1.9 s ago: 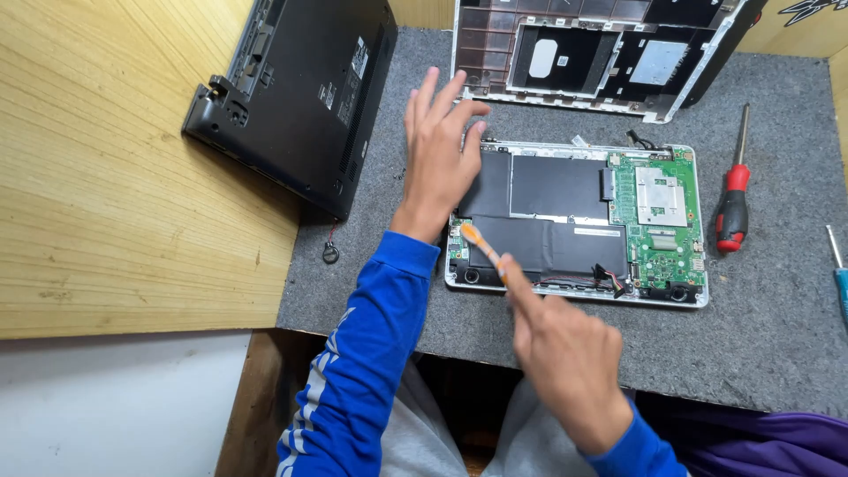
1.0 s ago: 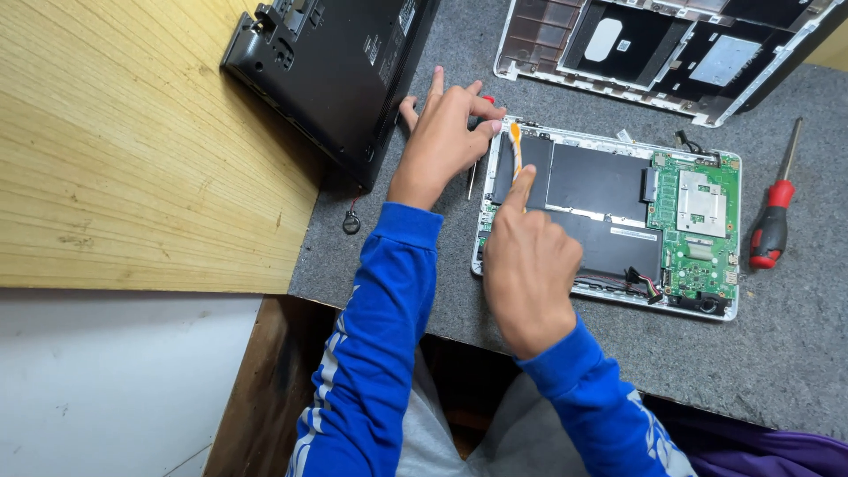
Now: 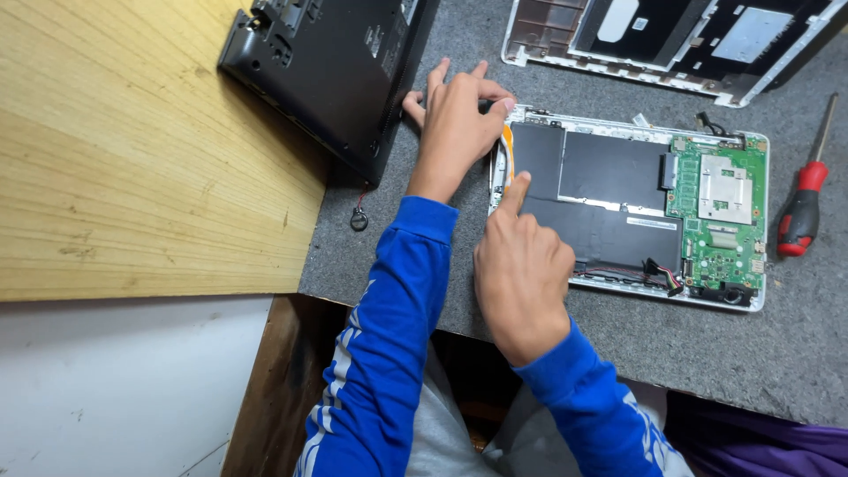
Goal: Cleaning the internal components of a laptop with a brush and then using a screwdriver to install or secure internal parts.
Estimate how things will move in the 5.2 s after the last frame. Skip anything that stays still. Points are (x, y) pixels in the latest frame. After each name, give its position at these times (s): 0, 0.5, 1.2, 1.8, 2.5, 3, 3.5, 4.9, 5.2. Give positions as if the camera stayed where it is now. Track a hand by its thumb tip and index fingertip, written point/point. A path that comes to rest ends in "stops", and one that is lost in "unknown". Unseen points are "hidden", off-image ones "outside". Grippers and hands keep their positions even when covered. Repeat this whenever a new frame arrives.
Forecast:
orange and white toothbrush: (509, 180) (511, 183) (541, 212) (643, 138) (646, 130) (685, 132) (723, 153) (674, 218) (698, 219)
left hand: (509, 106)/(515, 105) (509, 105)/(513, 109) (508, 109)/(513, 115) (584, 162)/(540, 79) (591, 180)/(542, 77) (581, 185)/(559, 113) (578, 183)/(560, 115) (605, 146)/(593, 125) (605, 144)/(597, 125)
right hand: (501, 236)/(527, 175) (507, 235)/(528, 181) (561, 254)/(555, 207) (646, 126)/(675, 146) (695, 91)/(693, 140) (723, 92)/(718, 141) (775, 119)/(767, 173) (719, 193)/(723, 234) (711, 192)/(739, 232)

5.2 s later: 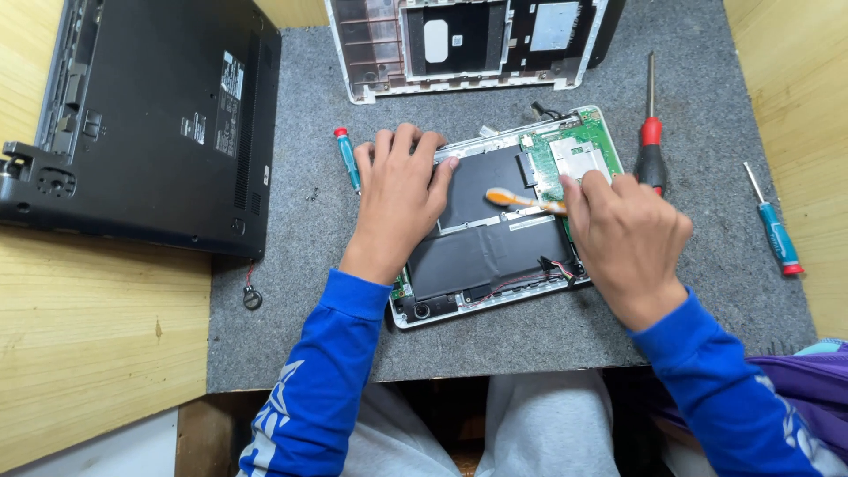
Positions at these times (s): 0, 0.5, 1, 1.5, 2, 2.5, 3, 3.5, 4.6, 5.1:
orange and white toothbrush: (556, 207) (630, 287) (632, 321) (660, 299) (693, 311) (721, 235) (717, 234) (717, 234) (717, 234) (728, 230)
open white laptop with exposed circuit board: (506, 216) (494, 208) (505, 210) (509, 208) (508, 209) (515, 201) stops
left hand: (453, 161)/(442, 146) (463, 169)/(440, 139) (462, 164)/(446, 143) (476, 172)/(458, 139) (469, 172)/(459, 142) (565, 264)/(560, 263) (562, 249)/(559, 243) (569, 245)/(559, 244) (567, 251)/(569, 245) (565, 234)/(574, 196)
right hand: (563, 177)/(598, 207) (632, 301)/(647, 309) (624, 331)/(648, 351) (650, 309)/(672, 330) (680, 315)/(704, 338) (694, 231)/(718, 197) (594, 256)/(591, 244) (594, 255)/(588, 243) (603, 264)/(608, 250) (709, 234)/(722, 223)

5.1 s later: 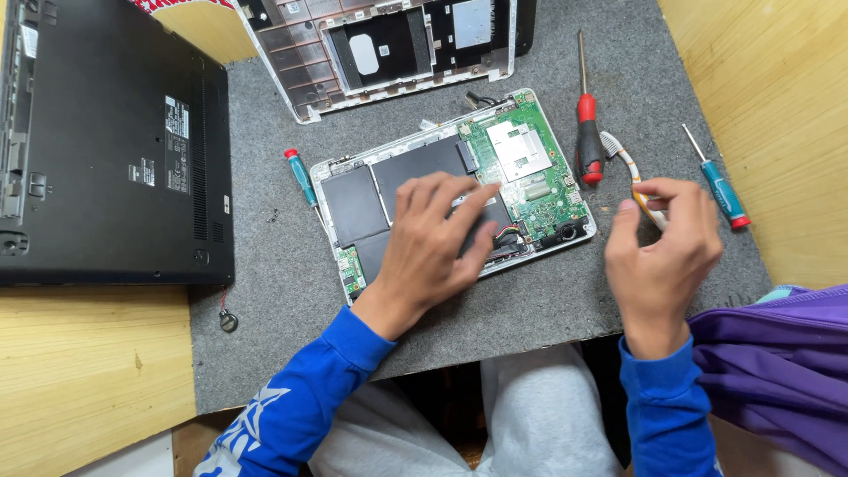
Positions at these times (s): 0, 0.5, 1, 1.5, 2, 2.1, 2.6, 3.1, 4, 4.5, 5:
orange and white toothbrush: (644, 200) (629, 255) (536, 286) (562, 260) (525, 213) (536, 184) (504, 215) (639, 220) (660, 175) stops
large red and black screwdriver: (586, 110) (586, 110) (586, 110) (586, 110) (586, 110) (586, 110) (586, 110) (586, 110) (586, 110) (581, 107) (591, 86)
left hand: (494, 225)/(495, 187) (410, 143)/(416, 124) (424, 148)/(418, 122) (426, 148)/(419, 122) (426, 149)/(422, 125) (426, 150)/(422, 126) (425, 148)/(421, 123) (363, 129)/(356, 103) (416, 113)/(420, 121) (393, 113)/(404, 111) (304, 146)/(275, 171)
right hand: (634, 206)/(641, 193) (623, 275)/(641, 269) (543, 319)/(551, 315) (564, 282)/(576, 289) (533, 228)/(535, 238) (547, 200)/(550, 210) (512, 234)/(517, 241) (637, 231)/(653, 224) (527, 103)/(568, 40) (576, 105)/(562, 104) (593, 85)/(578, 69)

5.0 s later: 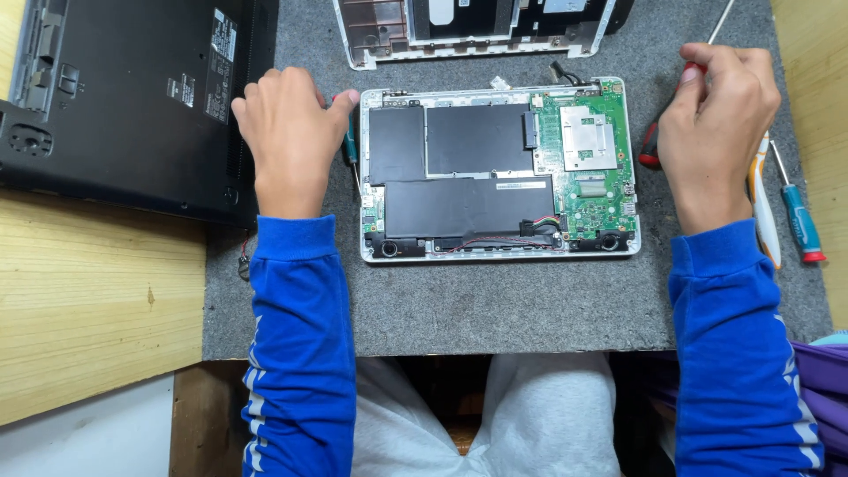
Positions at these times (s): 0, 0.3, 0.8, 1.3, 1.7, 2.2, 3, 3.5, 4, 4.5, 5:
large red and black screwdriver: (692, 74) (696, 73) (667, 50) (782, 30) outside (748, 72) (723, 98) (696, 118) (778, 89) (807, 91) (825, 228)
small teal screwdriver with red cap: (351, 143) (339, 135) (336, 105) stops
tiny screw: hidden hidden hidden hidden hidden hidden (541, 113) (539, 116) (589, 98) (622, 148) (639, 225)
left hand: (355, 94)/(319, 117) (331, 92)/(317, 111) (317, 77)/(285, 38) (292, 172)/(300, 173) (295, 161)/(292, 166) (401, 123)/(417, 137) (528, 103)/(535, 128) (528, 108)/(532, 127) (535, 126)/(555, 115) (556, 165)/(573, 141) (559, 163)/(576, 140)
right hand: (698, 73)/(684, 52) (714, 87)/(681, 55) (654, 120)/(684, 30) (790, 56)/(789, 2) outside/(828, 29) (730, 63)/(719, 60) (677, 88)/(715, 83) (642, 101)/(678, 94) (727, 77)/(767, 71) (762, 80)/(789, 77) (778, 206)/(810, 208)

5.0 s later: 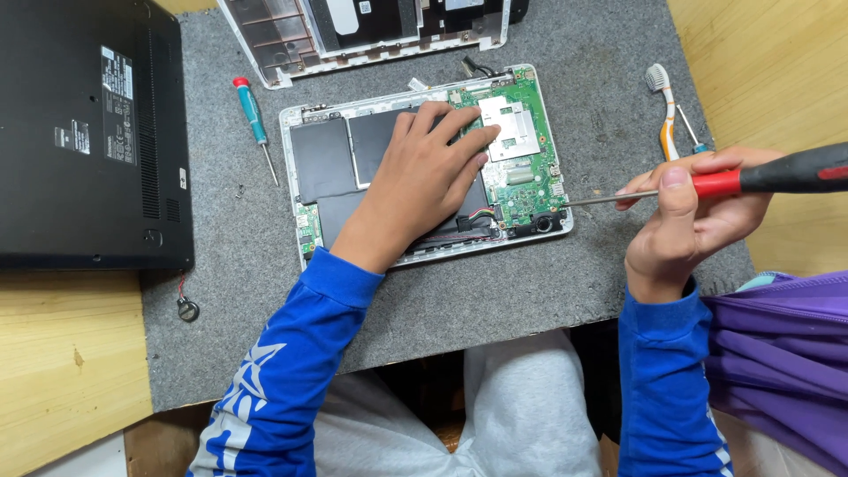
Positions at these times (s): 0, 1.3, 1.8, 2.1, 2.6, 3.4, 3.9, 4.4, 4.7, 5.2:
large red and black screwdriver: (716, 184) (694, 187) (637, 150) (633, 150) (638, 147) (614, 145) (627, 172) (663, 160) (633, 154) (629, 153)
left hand: (482, 156)/(494, 131) (484, 157)/(494, 134) (575, 197)/(578, 192) (562, 196)/(564, 197) (595, 209)/(597, 188) (574, 191)/(585, 197) (574, 204)/(593, 200) (582, 203)/(587, 206) (598, 205)/(608, 179) (594, 215)/(586, 194)
right hand: (675, 170)/(703, 167) (653, 172)/(684, 174) (601, 143)/(626, 142) (588, 159)/(603, 135) (609, 152)/(647, 131) (592, 164)/(647, 79) (601, 181)/(618, 129) (622, 175)/(629, 62) (592, 165)/(647, 130) (577, 148)/(614, 129)

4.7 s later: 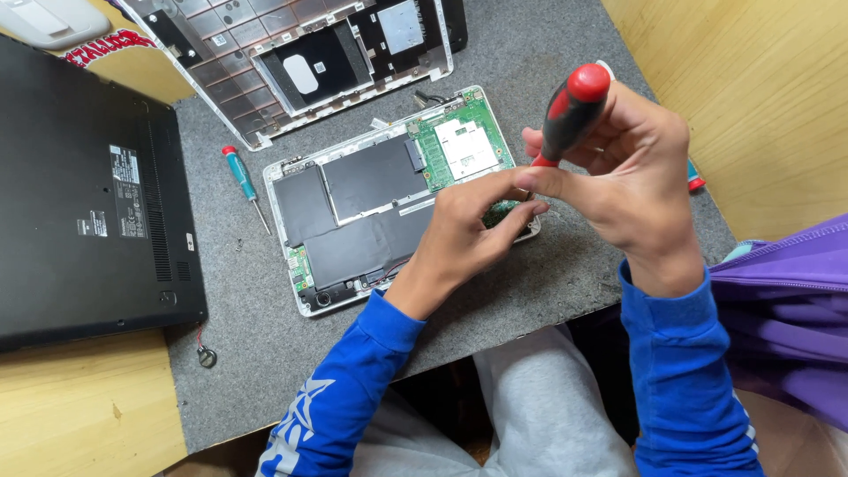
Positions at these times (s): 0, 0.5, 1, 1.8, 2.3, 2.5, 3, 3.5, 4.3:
large red and black screwdriver: (546, 160) (547, 159) (514, 160) (537, 166) (569, 163) (547, 166) (611, 164) (544, 120) (540, 71)
left hand: (541, 207)/(545, 182) (544, 216)/(532, 198) (505, 199)/(503, 202) (518, 195)/(529, 186) (533, 212)/(534, 205) (532, 210)/(542, 200) (520, 207)/(526, 178) (237, 249)/(222, 246) (345, 119)/(367, 127)
right hand: (512, 176)/(554, 137) (501, 162)/(529, 140) (472, 174)/(518, 157) (500, 168)/(537, 163) (523, 163)/(551, 153) (526, 175)/(543, 136) (561, 143)/(593, 174) (563, 92)/(577, 87) (528, 71)/(550, 61)

